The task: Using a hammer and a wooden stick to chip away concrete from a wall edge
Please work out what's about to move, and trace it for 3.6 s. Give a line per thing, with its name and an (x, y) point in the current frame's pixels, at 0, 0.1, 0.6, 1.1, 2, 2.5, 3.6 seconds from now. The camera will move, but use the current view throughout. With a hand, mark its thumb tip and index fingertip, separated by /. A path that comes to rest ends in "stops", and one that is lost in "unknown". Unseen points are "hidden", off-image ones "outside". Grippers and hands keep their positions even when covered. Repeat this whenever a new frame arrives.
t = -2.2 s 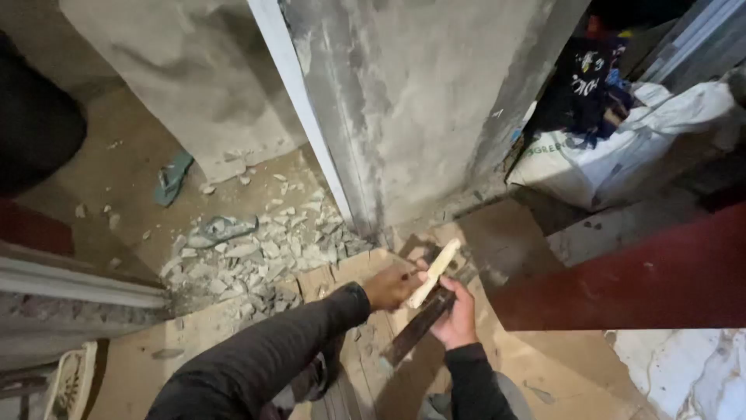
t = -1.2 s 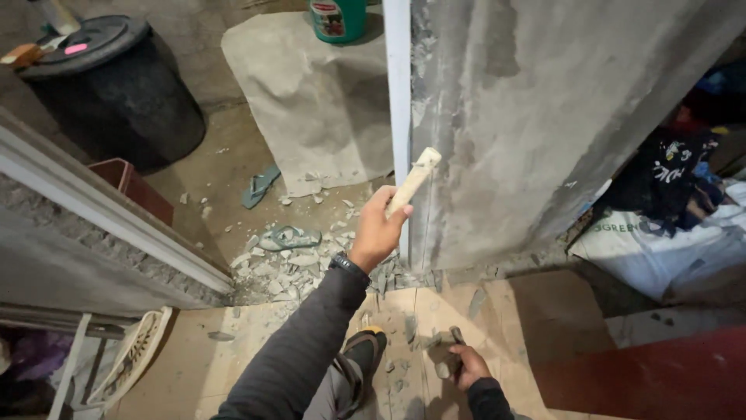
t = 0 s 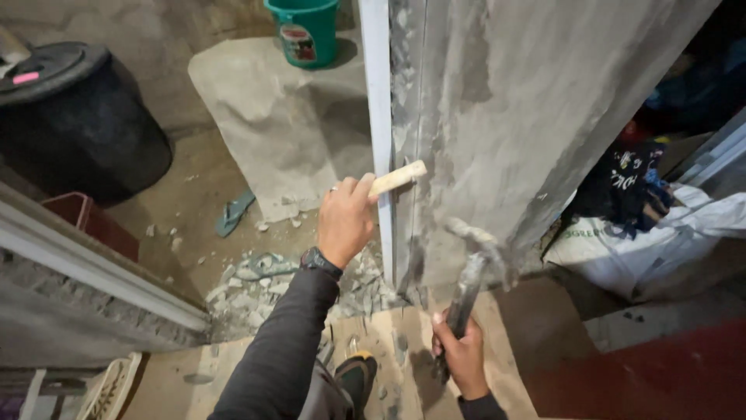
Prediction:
claw hammer: (465, 292) (460, 294) (440, 264) (458, 278) (453, 315) (431, 243) (460, 312)
right hand: (438, 317)/(439, 325) (428, 312)/(427, 322) (411, 266)/(413, 287) (420, 272)/(422, 283) (416, 267)/(417, 283) (423, 261)/(424, 274) (421, 267)/(422, 273)

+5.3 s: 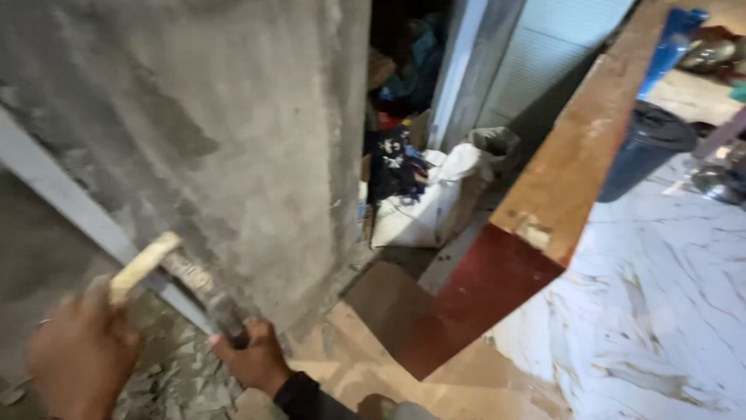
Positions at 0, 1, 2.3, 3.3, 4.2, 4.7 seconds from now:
pale wooden stick with a nail: (141, 267) (146, 264) (205, 349) (122, 262) (126, 280) (123, 277)
claw hammer: (217, 306) (234, 318) (297, 376) (315, 407) (270, 366) (297, 360)
left hand: (112, 316)/(102, 290) (126, 313)/(111, 281) (163, 368)/(167, 367) (136, 295)/(150, 294) (123, 307)/(101, 303) (120, 303)/(98, 301)
right hand: (220, 338)/(235, 346) (204, 342)/(209, 356) (271, 410)/(275, 414) outside (263, 389)/(263, 400) (297, 347)/(277, 359)

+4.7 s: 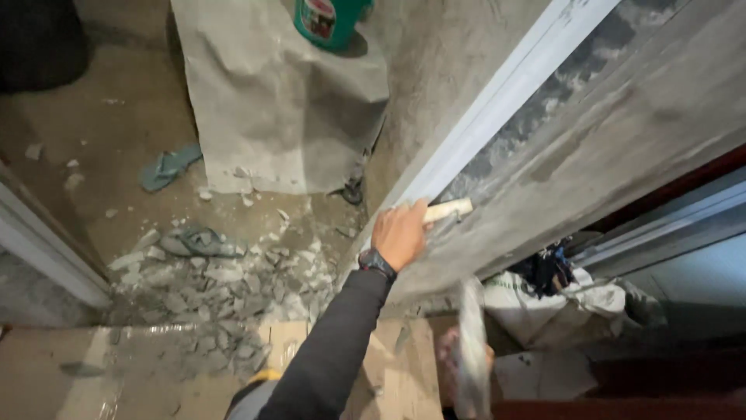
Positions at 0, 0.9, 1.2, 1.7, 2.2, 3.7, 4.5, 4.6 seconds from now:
pale wooden stick with a nail: (445, 211) (444, 213) (443, 212) (444, 215) (443, 213) (437, 265) (414, 395) (424, 377)
claw hammer: (469, 350) (471, 358) (479, 340) (475, 372) (463, 279) (469, 345) (446, 399) (442, 398)
left hand: (426, 224)/(418, 213) (426, 225)/(417, 214) (425, 226)/(418, 214) (425, 226)/(420, 211) (425, 228)/(418, 217) (413, 274)/(414, 262) (397, 399)/(384, 398) (409, 382)/(397, 377)
right hand: (476, 342)/(453, 336) (459, 346)/(453, 338) (461, 330)/(451, 327) (470, 306)/(467, 293) (473, 313)/(475, 316) (468, 355)/(448, 373) (432, 392)/(425, 399) (437, 386)/(425, 394)

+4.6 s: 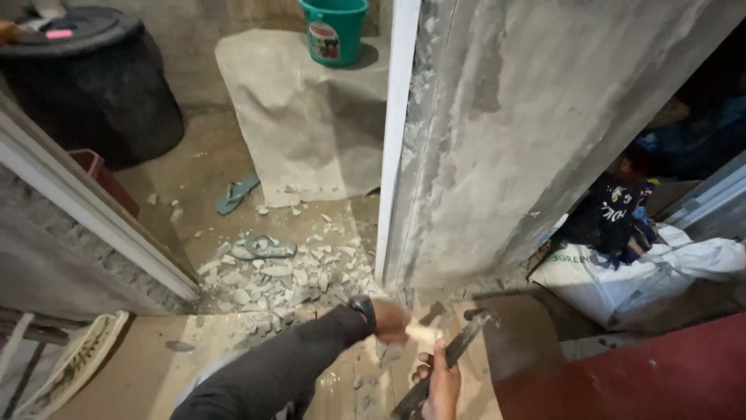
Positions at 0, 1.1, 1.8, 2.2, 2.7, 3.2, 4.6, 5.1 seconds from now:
pale wooden stick with a nail: (421, 334) (359, 120) (364, 115) (365, 119) stops
claw hammer: (449, 358) (511, 298) (458, 213) (414, 134) (403, 128) (398, 132) (393, 122) (398, 116)
left hand: (403, 337)/(395, 334) (345, 131)/(353, 121) (350, 134)/(356, 119) (350, 139)/(357, 134) (353, 142)/(359, 127) stops
right hand: (442, 346)/(432, 355) (468, 310)/(474, 309) (435, 242)/(451, 228) (400, 177)/(424, 159) (391, 164)/(413, 147) (396, 168)/(417, 161) (387, 153)/(415, 156) (389, 151)/(419, 159)

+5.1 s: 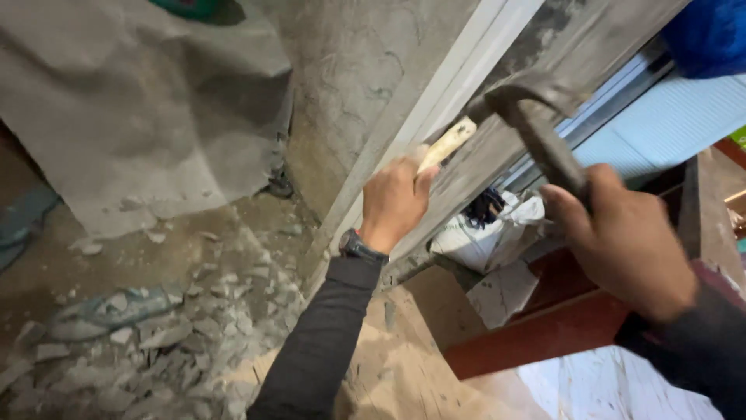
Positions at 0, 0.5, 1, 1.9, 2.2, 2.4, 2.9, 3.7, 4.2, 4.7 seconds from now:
pale wooden stick with a nail: (445, 146) (446, 146) (432, 188) (440, 148) (442, 150) (445, 148) (448, 147) (428, 250) (461, 302) (451, 312)
claw hammer: (548, 152) (576, 149) (547, 200) (559, 209) (521, 169) (601, 134) (653, 144) (501, 260) (491, 321) (474, 325)
left hand: (434, 171)/(422, 153) (430, 171)/(422, 151) (409, 195)/(410, 200) (421, 176)/(418, 152) (423, 176)/(420, 154) (424, 174)/(424, 149) (428, 177)/(425, 151) (404, 257)/(412, 252) (442, 303)/(434, 299) (449, 330)/(447, 330)
right hand: (556, 195)/(590, 204) (570, 190)/(602, 193) (540, 230)/(549, 255) (548, 249)/(546, 259) (519, 201)/(552, 208) (574, 185)/(596, 176) (600, 186)/(623, 174) (485, 281)/(485, 283) (485, 316)/(471, 308) (473, 308)/(458, 310)

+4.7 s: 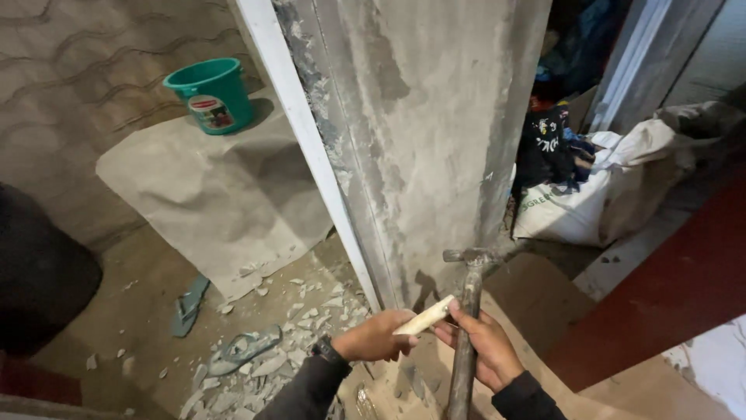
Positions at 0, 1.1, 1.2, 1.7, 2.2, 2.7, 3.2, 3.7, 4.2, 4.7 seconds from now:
pale wooden stick with a nail: (424, 317) (357, 217) (342, 203) (333, 199) (333, 198) (331, 197) (328, 198) (330, 198) (335, 203) (323, 201)
claw hammer: (467, 327) (487, 357) (482, 359) (438, 302) (399, 270) (395, 243) (392, 250) (396, 252) (391, 263) (394, 274)
left hand: (414, 338)/(415, 338) (338, 244)/(341, 220) (327, 233)/(325, 206) (324, 222)/(310, 196) (322, 221)/(308, 199) (320, 223)/(307, 201) (321, 223)/(308, 203) (318, 223)/(307, 205) (326, 230)/(311, 209) (315, 225)/(304, 203)
right hand: (457, 307)/(448, 312) (477, 330)/(476, 340) (472, 334)/(470, 342) (416, 325)/(422, 298) (390, 278)/(386, 282) (397, 273)/(390, 279) (385, 277)/(383, 285) (392, 276)/(387, 284) (394, 268)/(379, 290) (392, 284)/(378, 289)

